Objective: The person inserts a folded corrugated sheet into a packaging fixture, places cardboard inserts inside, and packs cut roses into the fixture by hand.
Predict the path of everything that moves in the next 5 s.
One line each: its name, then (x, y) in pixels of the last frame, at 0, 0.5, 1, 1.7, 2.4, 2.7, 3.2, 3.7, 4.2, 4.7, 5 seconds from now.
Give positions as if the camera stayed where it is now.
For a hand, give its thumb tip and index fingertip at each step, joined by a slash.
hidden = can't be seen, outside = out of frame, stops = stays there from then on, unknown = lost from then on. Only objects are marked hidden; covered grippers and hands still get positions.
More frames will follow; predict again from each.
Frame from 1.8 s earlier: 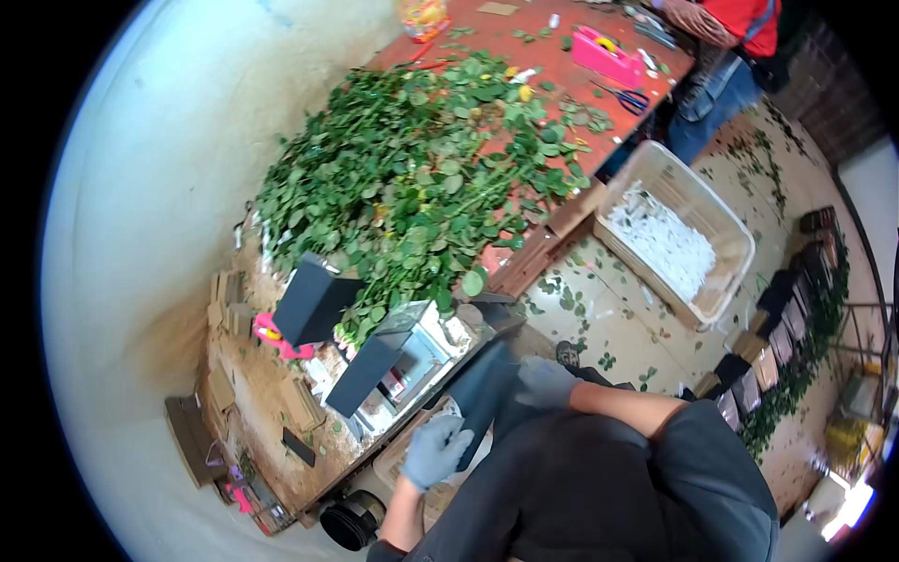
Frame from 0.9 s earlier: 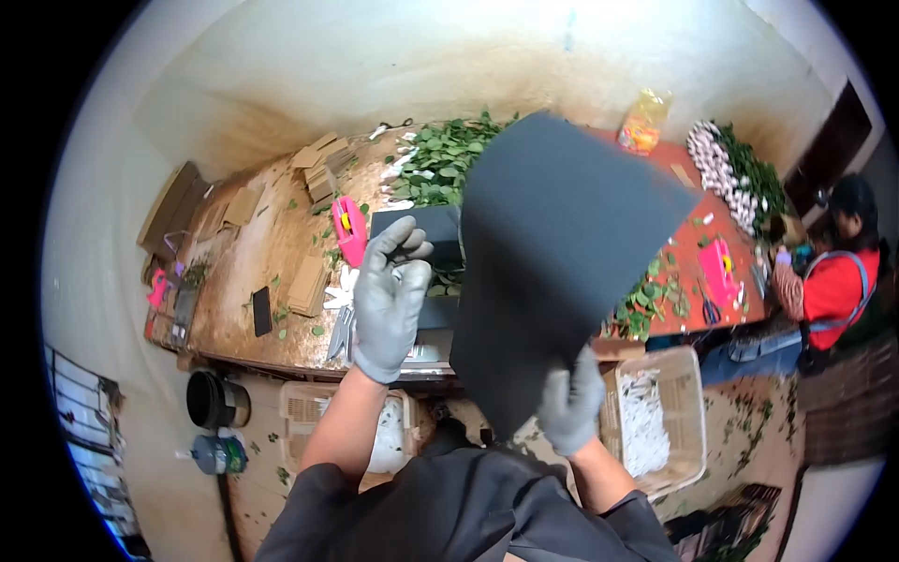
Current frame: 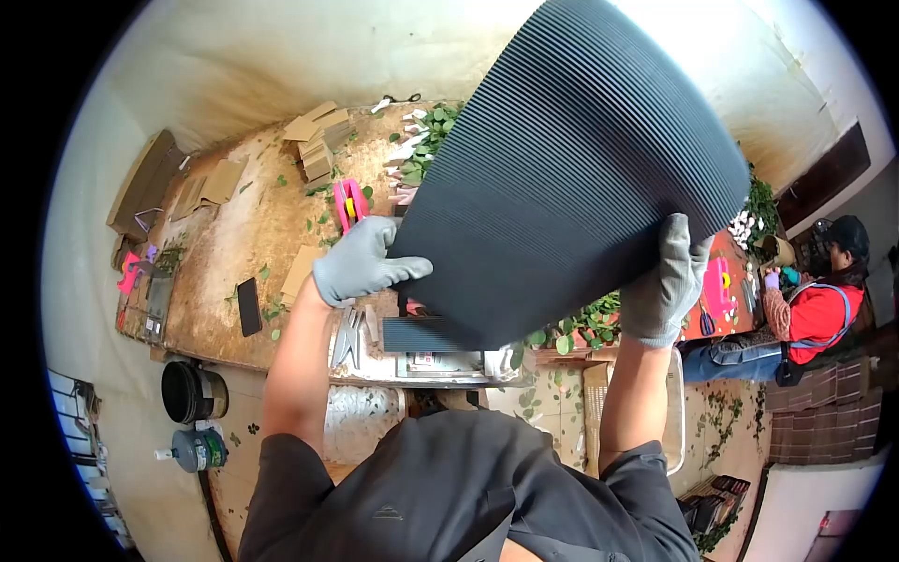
black corrugated sheet: (555, 190) (483, 150) (452, 181) (448, 201) (440, 209) (444, 241) (444, 252) (442, 249) (447, 257) (450, 259) (444, 263)
left hand: (428, 268)/(426, 259) (403, 254)/(376, 266) (402, 302)/(392, 306) (411, 322)/(394, 324) (414, 321)/(402, 326) (412, 324)/(399, 326) (424, 307)/(415, 302) (435, 322)/(439, 308) (466, 244)/(457, 258) (444, 222)/(428, 231) (339, 228)/(333, 234)
right hand: (678, 222)/(682, 193) (565, 147)/(559, 120) (501, 157)/(501, 139) (485, 189)/(487, 186) (472, 191)/(508, 167) (432, 286)/(431, 279) stops

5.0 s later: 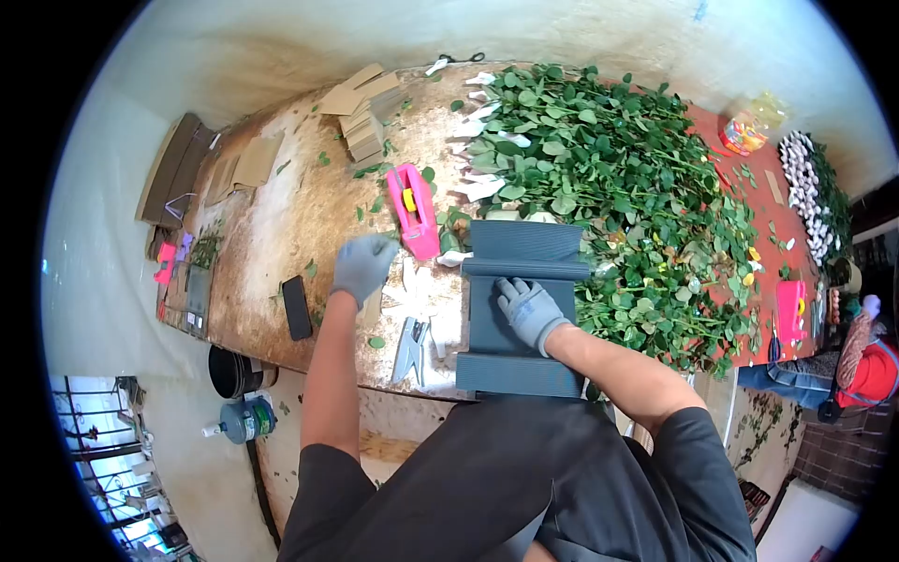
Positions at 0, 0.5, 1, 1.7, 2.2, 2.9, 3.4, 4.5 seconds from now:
handful of white mesh bud sleeves: (413, 292) (413, 291) (416, 293) (427, 285) (440, 336) (379, 451) hidden hidden
brown cardboard insert: (357, 278) (357, 278) (357, 278) (357, 278) (357, 278) (357, 278) (360, 268) (504, 313)
left hand: (397, 243)/(390, 246) (406, 304)/(385, 290) (402, 316)/(400, 294) (428, 287)/(416, 275) (428, 319)/(439, 322) (383, 429)/(375, 406) (360, 288)/(334, 263) (493, 321)/(493, 313)
right hand: (508, 310)/(503, 299) (510, 310)/(505, 298) (508, 311)/(505, 299) (510, 312)/(505, 299) (510, 312)/(506, 300) (512, 312)/(505, 299) (514, 312)/(508, 300) (512, 314)/(518, 320)

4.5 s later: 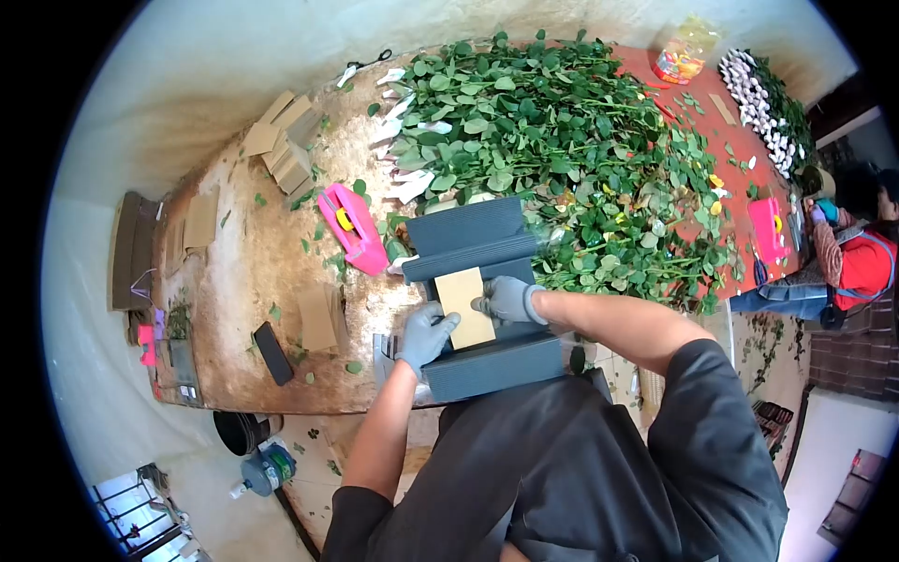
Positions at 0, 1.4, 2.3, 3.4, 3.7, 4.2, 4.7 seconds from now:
pink rose with leafy stem: hidden (470, 141) (478, 55) (498, 306) (502, 308) (507, 329) (494, 330)
white mesh bud sleeve: hidden hidden (369, 66) (446, 311) (454, 314) (461, 336) (391, 343)
left hand: (455, 318)/(454, 310) (481, 369)/(473, 344) (474, 373)/(477, 337) (469, 364)/(466, 355) (478, 364)/(475, 344) (448, 342)/(444, 335) (376, 358)/(369, 353)
right hand: (472, 308)/(481, 311) (456, 154)/(455, 151) (498, 56)/(489, 50) (495, 296)/(491, 286) (478, 315)/(473, 303) (480, 332)/(461, 314) (481, 329)/(466, 321)

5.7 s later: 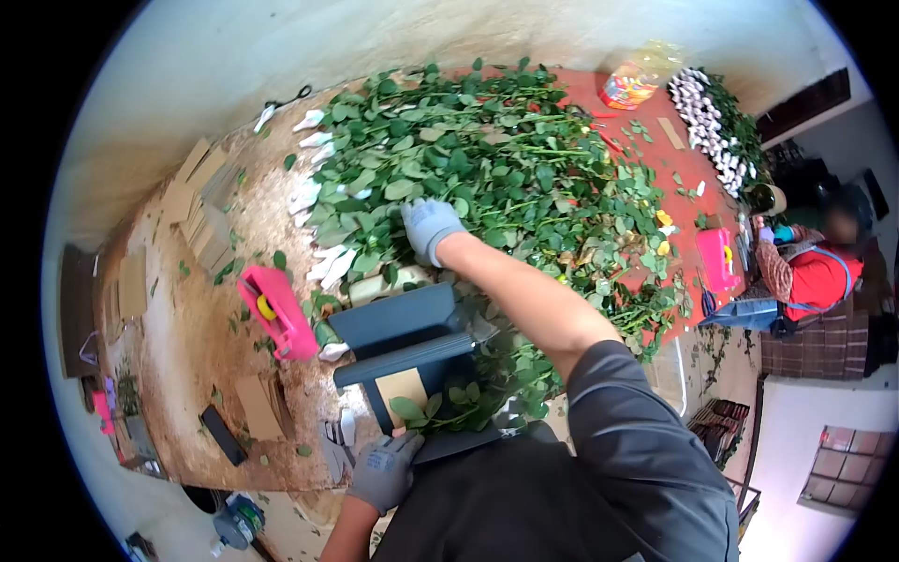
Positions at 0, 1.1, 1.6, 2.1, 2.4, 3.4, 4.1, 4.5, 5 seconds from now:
pink rose with leafy stem: (435, 197) (441, 183) (446, 163) (423, 101) (422, 133) (448, 406) stops
white mesh bud sleeve: (357, 192) (359, 191) (327, 162) (309, 123) (266, 194) (403, 421) (400, 416) (399, 413) (345, 431)
left hand: (412, 464)/(419, 440) (413, 468)/(420, 442) (410, 461)/(419, 442) (411, 460)/(419, 440) (414, 459)/(419, 439) (411, 461)/(417, 440) (404, 455)/(403, 431) (380, 428)/(374, 419) (422, 474)/(415, 436)
right hand: (413, 230)/(409, 221) (439, 179)/(438, 169) (445, 183)/(443, 124) (410, 136)/(427, 100) (440, 161)/(404, 147) (463, 392)/(457, 381) (423, 411)/(402, 401) (423, 404)/(401, 393) (420, 416)/(407, 409)

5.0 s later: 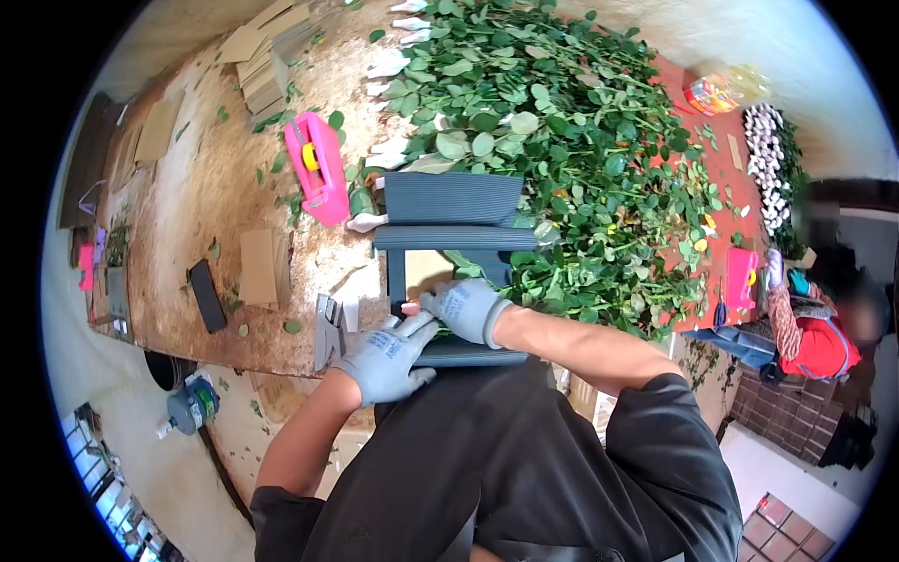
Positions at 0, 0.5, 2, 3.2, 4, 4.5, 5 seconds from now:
pink rose with leafy stem: hidden (535, 266) (482, 277) (474, 287) stops
leafy rose with white sleeved bud: hidden hidden hidden hidden hidden (476, 113) outside
white mesh bud sleeve: hidden hidden (412, 284) (398, 285) (351, 281) stops
left hand: (431, 373)/(435, 329) (427, 365)/(433, 328) (426, 360)/(422, 336) (367, 290)/(363, 285) (424, 365)/(428, 306) stops
right hand: (442, 312)/(429, 302) (532, 303)/(540, 289) (540, 295)/(536, 284) (428, 293)/(425, 269) (433, 202)/(428, 178) (480, 101)/(477, 98) outside

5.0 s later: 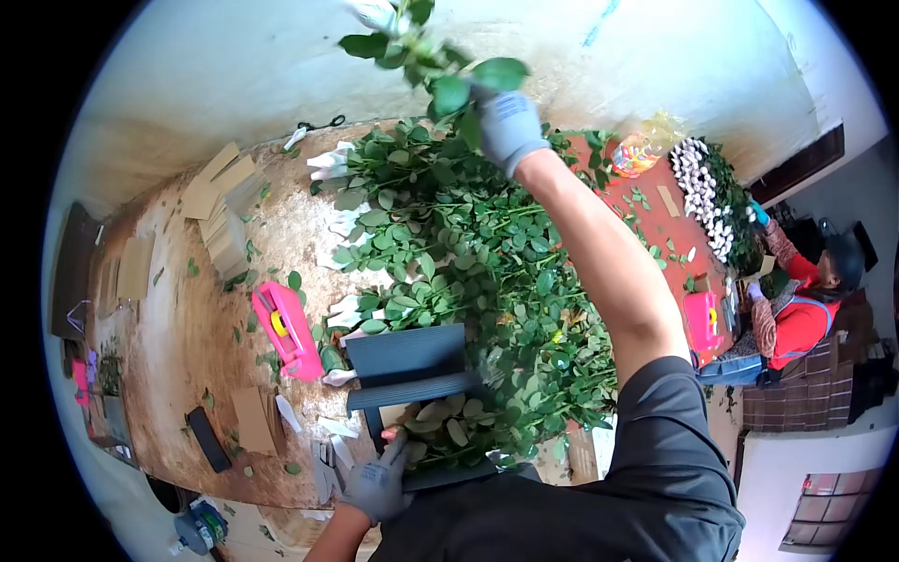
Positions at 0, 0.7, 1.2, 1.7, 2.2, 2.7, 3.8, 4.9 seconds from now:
leafy rose with white sleeved bud: (457, 77) (408, 165) (405, 176) stops
pink rose with leafy stem: hidden (416, 231) (429, 233) (468, 186) (443, 433) (444, 417) (438, 413) (452, 418)
white mesh bud sleeve: hidden hidden hidden (372, 205) (355, 467) (383, 428) (371, 416) (326, 427)
left hand: (409, 494)/(403, 450) (414, 492)/(403, 448) (413, 494)/(405, 449) (418, 489)/(406, 445) (417, 488)/(400, 448) (419, 491)/(407, 451) (338, 425)/(336, 420) (390, 466)/(400, 438)
right hand: (472, 107)/(463, 90) (437, 163)/(435, 149) (443, 242)/(442, 240) (527, 185)/(520, 174) (517, 402)/(498, 396) (496, 420)/(488, 404) (411, 412)/(401, 402) (428, 234)/(429, 219)

